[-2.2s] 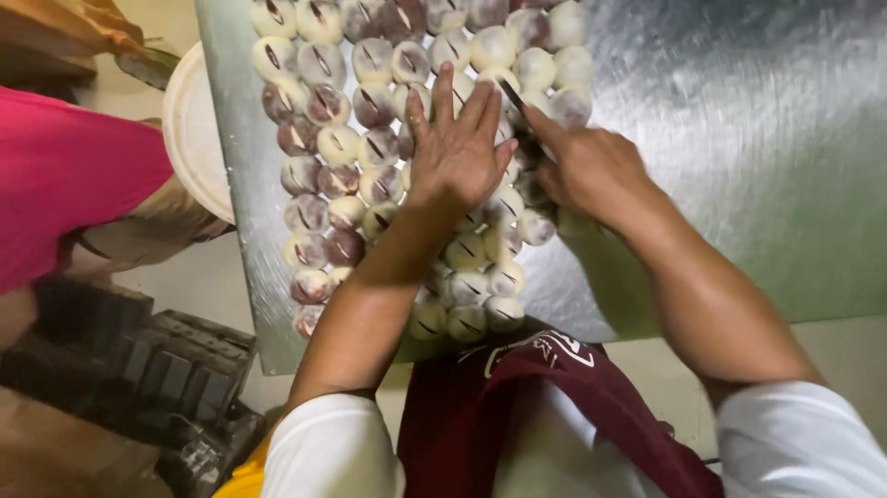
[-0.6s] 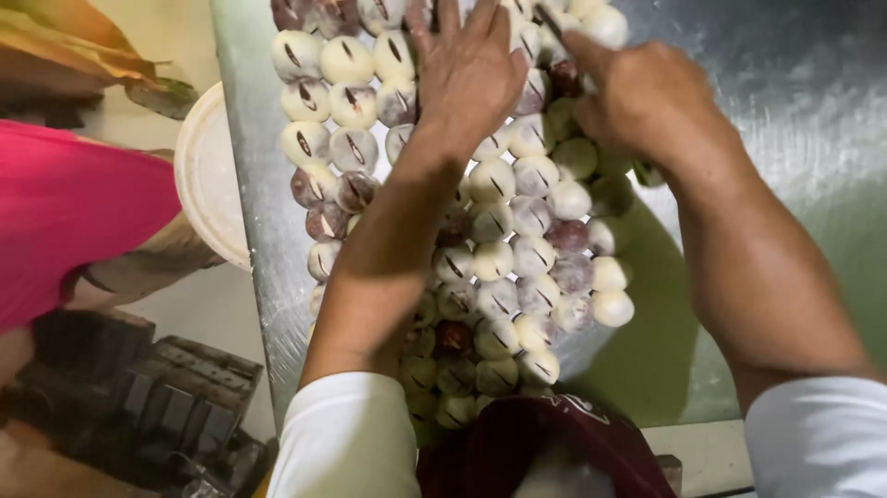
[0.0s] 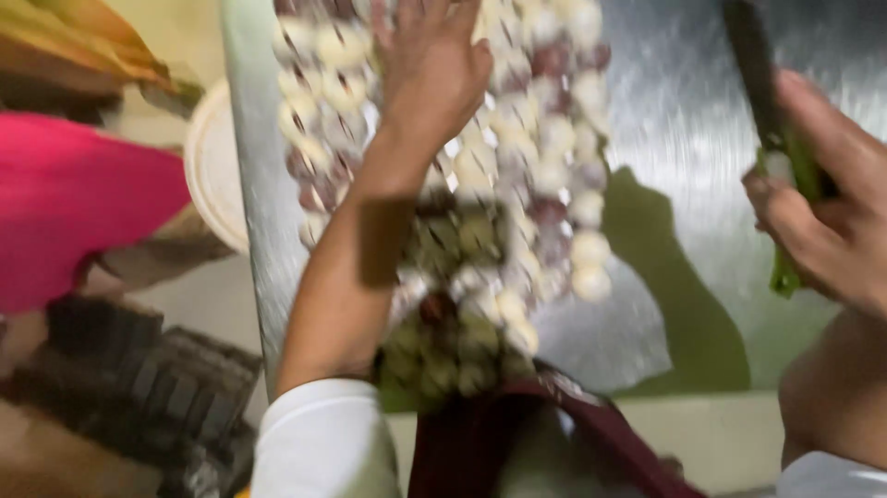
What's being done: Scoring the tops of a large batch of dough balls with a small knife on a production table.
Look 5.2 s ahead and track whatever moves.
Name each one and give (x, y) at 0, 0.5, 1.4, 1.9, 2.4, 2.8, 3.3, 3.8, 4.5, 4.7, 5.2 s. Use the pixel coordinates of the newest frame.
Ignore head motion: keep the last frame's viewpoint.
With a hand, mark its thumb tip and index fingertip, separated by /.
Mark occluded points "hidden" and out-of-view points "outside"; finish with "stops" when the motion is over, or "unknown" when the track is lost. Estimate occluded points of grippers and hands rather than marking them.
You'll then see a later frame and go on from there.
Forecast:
green utility knife: (773, 145) (589, 304) (596, 243) (588, 209) (610, 174) (602, 109) (563, 51) (581, 33) (776, 138) (761, 233) (736, 298)
left hand: (476, 47)/outside (540, 348)/(545, 319) (574, 281)/(555, 232) (557, 221)/(538, 172) (564, 184)/(549, 140) (565, 142)/(558, 89) (561, 73)/(537, 24) (555, 32)/outside (569, 40)/outside (571, 228)/(546, 183) (715, 426)/(716, 384)
right hand: (758, 174)/(777, 82) (611, 344)/(588, 298) (610, 285)/(592, 227) (602, 242)/(577, 192) (629, 209)/(605, 158) (622, 157)/(600, 92) (580, 85)/(560, 21) (604, 78)/(580, 12) (767, 157)/(770, 70) (758, 251)/(744, 189) (761, 332)/(731, 289)

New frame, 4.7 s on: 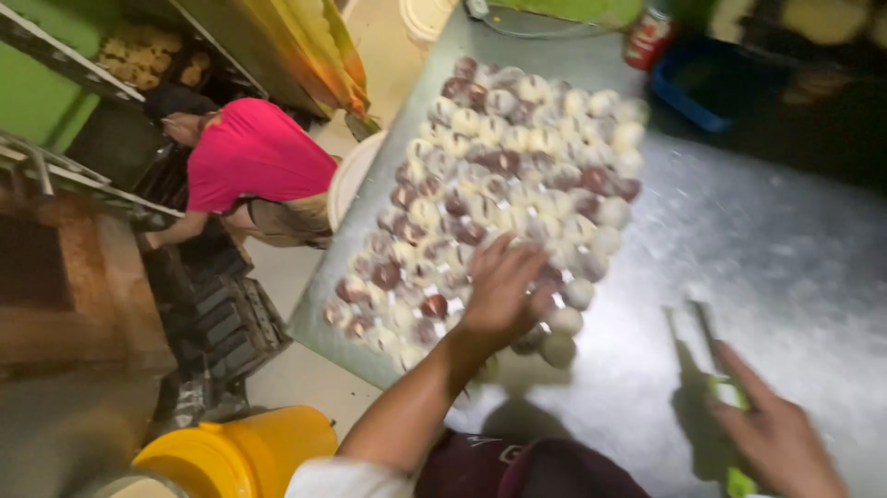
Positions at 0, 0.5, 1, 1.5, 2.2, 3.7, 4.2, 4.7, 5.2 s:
green utility knife: (725, 390) (678, 430) (715, 469) (622, 402) (582, 345) (636, 247) (641, 213) (655, 209) (661, 172)
left hand: (549, 287)/(549, 256) (589, 489)/(601, 447) (612, 476)/(631, 453) (532, 408)/(532, 382) (566, 396)/(570, 347) (607, 265)/(614, 234) (626, 224)/(628, 193) (623, 209)/(617, 173) (622, 173)/(622, 138)
right hand: (716, 402)/(723, 347) (690, 472)/(679, 424) outside/(707, 440) (640, 446)/(618, 386) (599, 382)/(578, 331) (643, 282)/(634, 231) (648, 238)/(642, 196) (664, 249)/(654, 202) (669, 204)/(664, 157)

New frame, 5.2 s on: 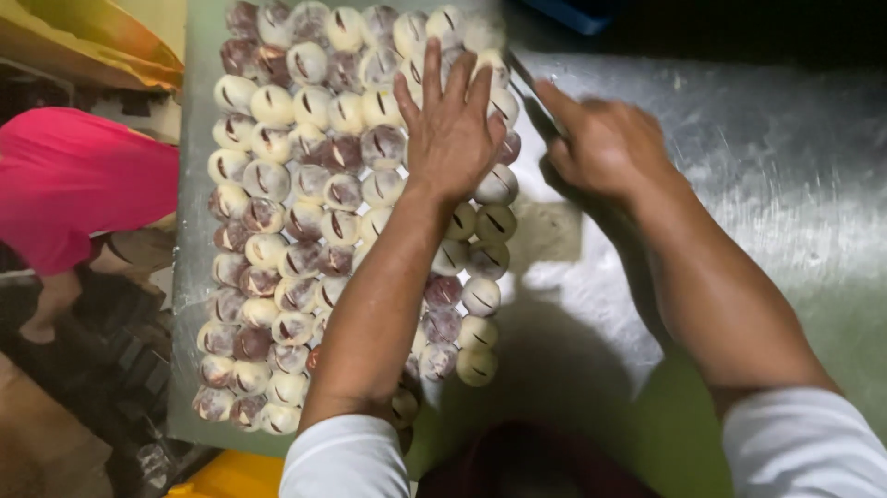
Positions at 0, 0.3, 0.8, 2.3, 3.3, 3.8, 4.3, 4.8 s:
green utility knife: (542, 105) (528, 76) (658, 384) (518, 406) (387, 443) (333, 454) outside (507, 408)
left hand: (495, 119)/(484, 66) (501, 90)/(486, 33) (276, 481)/(247, 447) outside (57, 382)/(50, 363) (112, 290)/(113, 273) (128, 323)/(127, 307) (140, 390)/(132, 375)
right hand: (559, 147)/(541, 81) (546, 115)/(522, 47) (654, 410)/(630, 342) (534, 440)/(515, 390) (369, 461)/(390, 418) (312, 478)/(341, 447) outside/(431, 493) (509, 437)/(509, 389)

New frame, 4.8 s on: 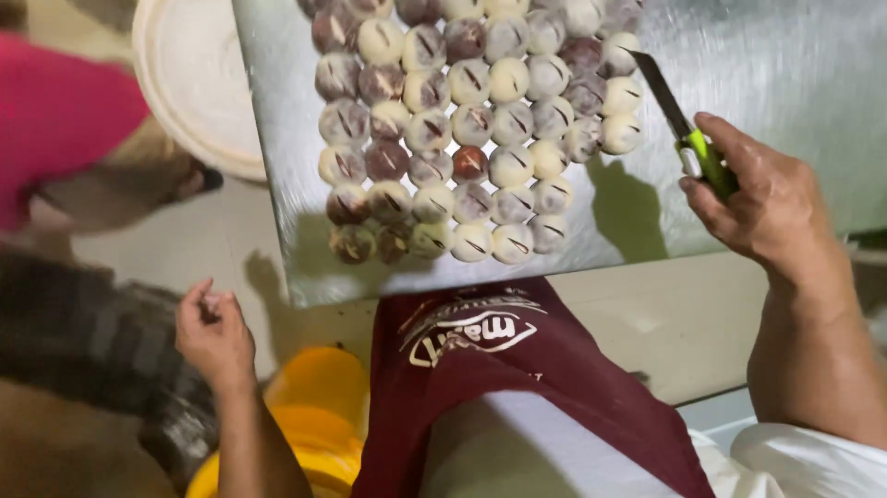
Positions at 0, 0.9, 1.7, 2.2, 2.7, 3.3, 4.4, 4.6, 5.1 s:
green utility knife: (694, 147) (463, 206) (437, 223) (470, 226) (497, 227) (582, 185) (434, 176) (420, 185) (482, 177)
left hand: (222, 298)/(206, 283) (454, 299)/(435, 297) (397, 259)/(386, 253) (449, 247)/(439, 260) (481, 249)/(482, 257) (513, 258)/(517, 264) (357, 220)/(345, 214) (413, 211)/(394, 214) (451, 204)/(452, 218)
right hand: (691, 181)/(706, 118) (501, 195)/(447, 199) (489, 218)/(436, 224) (503, 211)/(454, 219) (536, 209)/(484, 221) (640, 168)/(580, 175) (466, 176)/(424, 169) (455, 179)/(410, 178) (538, 129)/(472, 166)

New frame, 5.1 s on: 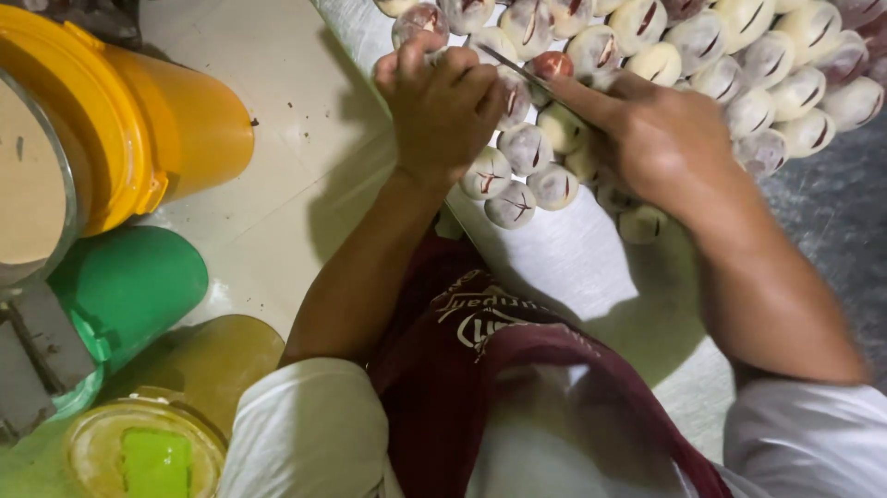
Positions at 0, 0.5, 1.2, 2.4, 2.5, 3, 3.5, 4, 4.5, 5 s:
green utility knife: (549, 89) (618, 166) (602, 210) outside (572, 5) (602, 80) (657, 166) (631, 192) (676, 228) (747, 293)
left hand: (501, 74)/(485, 87) (519, 136)/(512, 113) (547, 227)/(564, 201) (527, 68)/(523, 3) (524, 61)/outside (526, 111)/(521, 57) (548, 170)/(553, 113) (592, 239)/(611, 189) (605, 257)/(622, 207) (604, 268)/(644, 229)
right hand: (632, 114)/(556, 71) (660, 201)/(628, 151) (635, 248)/(609, 199) (580, 64)/outside (620, 57)/outside (681, 120)/(620, 73) (680, 211)/(664, 143) (675, 234)/(643, 179) (704, 273)/(682, 218) (779, 333)/(755, 283)

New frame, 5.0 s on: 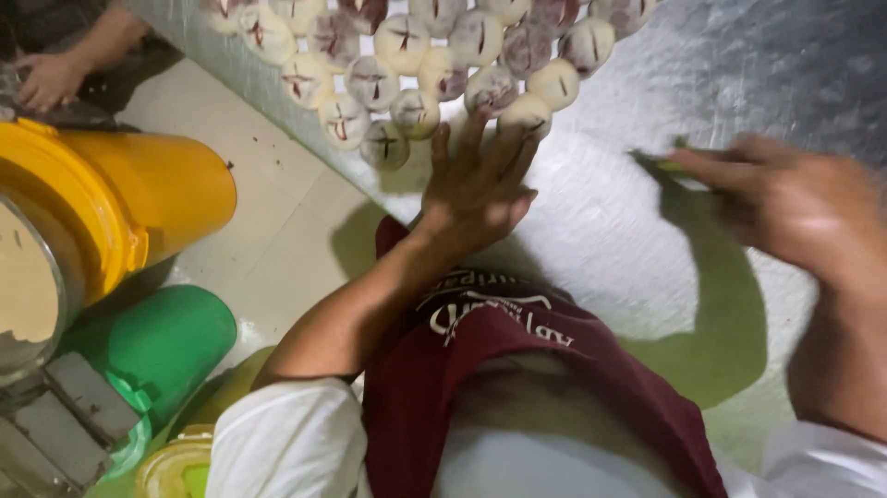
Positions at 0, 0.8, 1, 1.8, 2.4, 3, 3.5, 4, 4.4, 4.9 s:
green utility knife: (674, 166) outside outside outside (499, 31) (616, 92) (614, 115) (651, 67) outside outside
left hand: (526, 189)/(536, 130) outside outside (386, 10)/outside (465, 88)/(451, 28) (512, 103)/(479, 73) (565, 172)/(561, 116) (500, 103)/(472, 55) outside outside
right hand: (722, 199)/(676, 151) outside outside (525, 19)/outside (521, 83)/(504, 10) (661, 131)/(629, 75) (652, 152)/(624, 98) (673, 127)/(675, 42) outside outside

